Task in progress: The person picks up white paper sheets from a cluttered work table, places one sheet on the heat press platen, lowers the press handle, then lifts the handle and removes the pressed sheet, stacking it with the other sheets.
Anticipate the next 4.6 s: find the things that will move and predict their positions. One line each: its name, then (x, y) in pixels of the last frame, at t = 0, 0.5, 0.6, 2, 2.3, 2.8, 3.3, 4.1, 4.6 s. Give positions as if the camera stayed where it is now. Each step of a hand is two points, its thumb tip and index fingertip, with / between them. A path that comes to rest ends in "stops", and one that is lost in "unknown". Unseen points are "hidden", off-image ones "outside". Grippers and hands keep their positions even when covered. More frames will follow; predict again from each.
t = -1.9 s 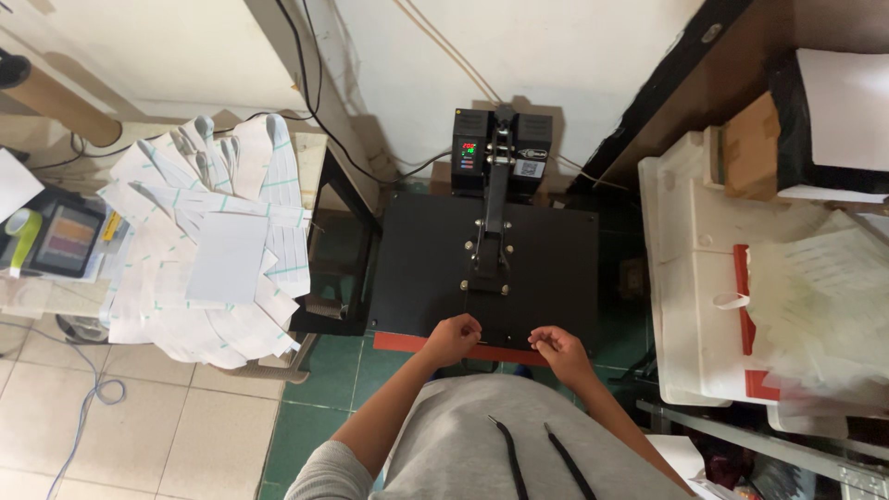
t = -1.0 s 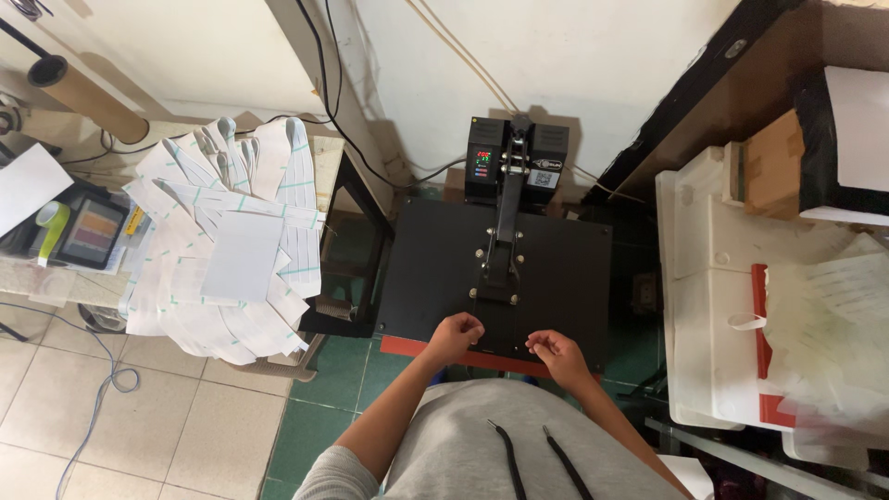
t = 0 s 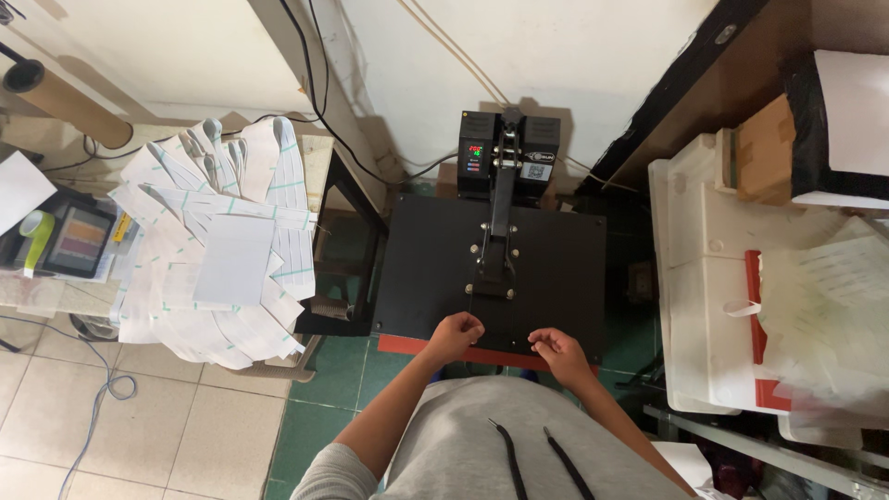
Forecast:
right hand: (537, 344)/(531, 339) (538, 346)/(533, 341) (538, 347)/(533, 342) (535, 346)/(536, 327) (528, 345)/(539, 322) (525, 348)/(538, 324) (524, 349)/(538, 325) (526, 348)/(533, 331) (530, 346)/(532, 332)

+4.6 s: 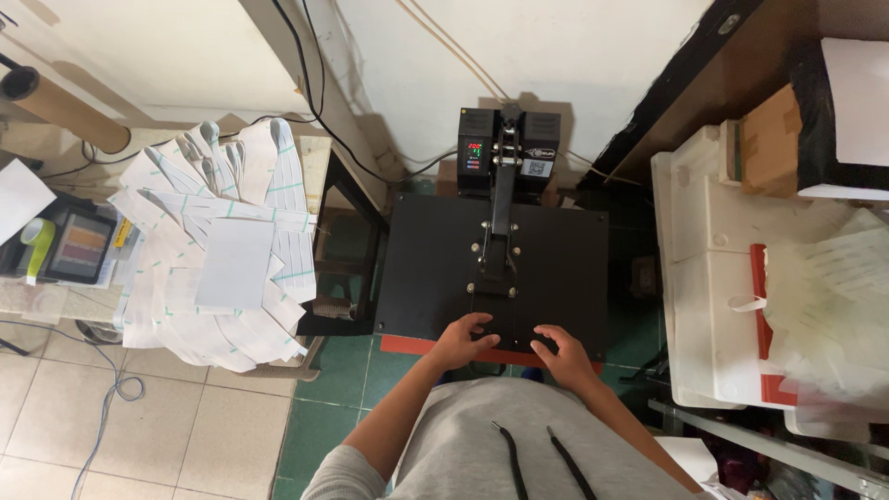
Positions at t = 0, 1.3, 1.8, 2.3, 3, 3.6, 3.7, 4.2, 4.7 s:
left hand: (497, 340)/(487, 316) (495, 330)/(488, 312) (491, 324)/(485, 308) (479, 325)/(475, 310) (464, 346)/(466, 330) (467, 382)/(465, 364) (471, 388)/(469, 370) (476, 411)/(471, 389) (480, 419)/(475, 397)
right hand: (533, 344)/(536, 330) (535, 340)/(538, 327) (535, 338)/(537, 325) (528, 344)/(533, 330) (518, 383)/(528, 367) (520, 403)/(530, 384) (527, 408)/(536, 388) stops

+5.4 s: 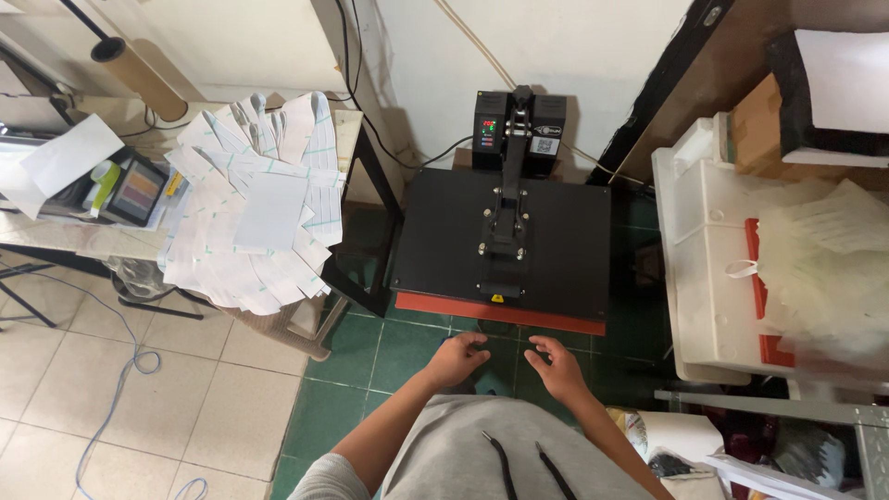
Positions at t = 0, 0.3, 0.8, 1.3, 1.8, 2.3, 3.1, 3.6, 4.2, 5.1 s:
left hand: (487, 355)/(482, 339) (483, 355)/(480, 339) (474, 352)/(470, 337) (474, 344)/(469, 329) (477, 346)/(473, 332) (475, 349)/(472, 333) (479, 350)/(475, 334) (478, 349)/(473, 334) (481, 350)/(477, 335) (502, 341)/(500, 306)
right hand: (527, 354)/(532, 340) (524, 357)/(528, 342) (516, 354)/(520, 339) (520, 353)/(525, 338) (520, 355)/(525, 341) (516, 356)/(522, 342) (520, 358)/(525, 344) (518, 355)/(523, 340) (522, 353)/(528, 339) (520, 335)/(529, 321)

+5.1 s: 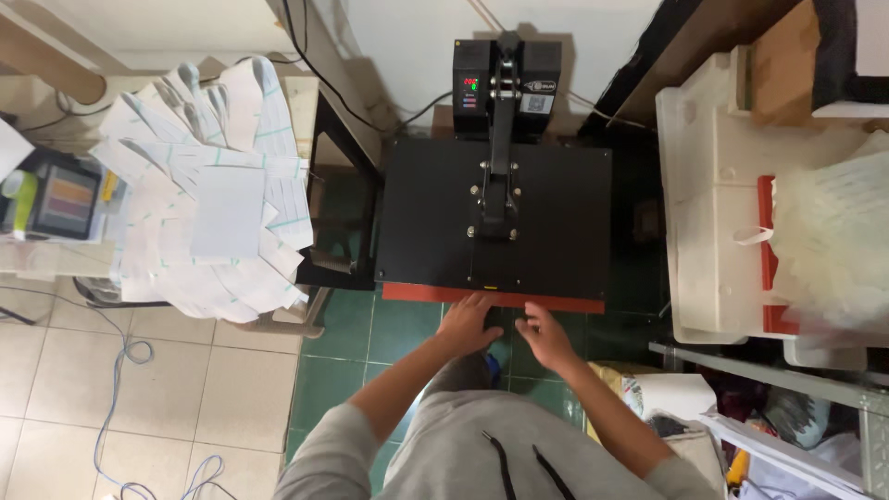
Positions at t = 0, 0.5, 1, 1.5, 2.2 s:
left hand: (498, 332)/(494, 293) (516, 304)/(510, 279) (509, 315)/(506, 317) (514, 311)/(508, 313) (522, 288)/(516, 281)
right hand: (516, 320)/(526, 301) (524, 244)/(521, 259) (523, 244)/(507, 260) (521, 240)/(507, 256) (512, 215)/(508, 237)

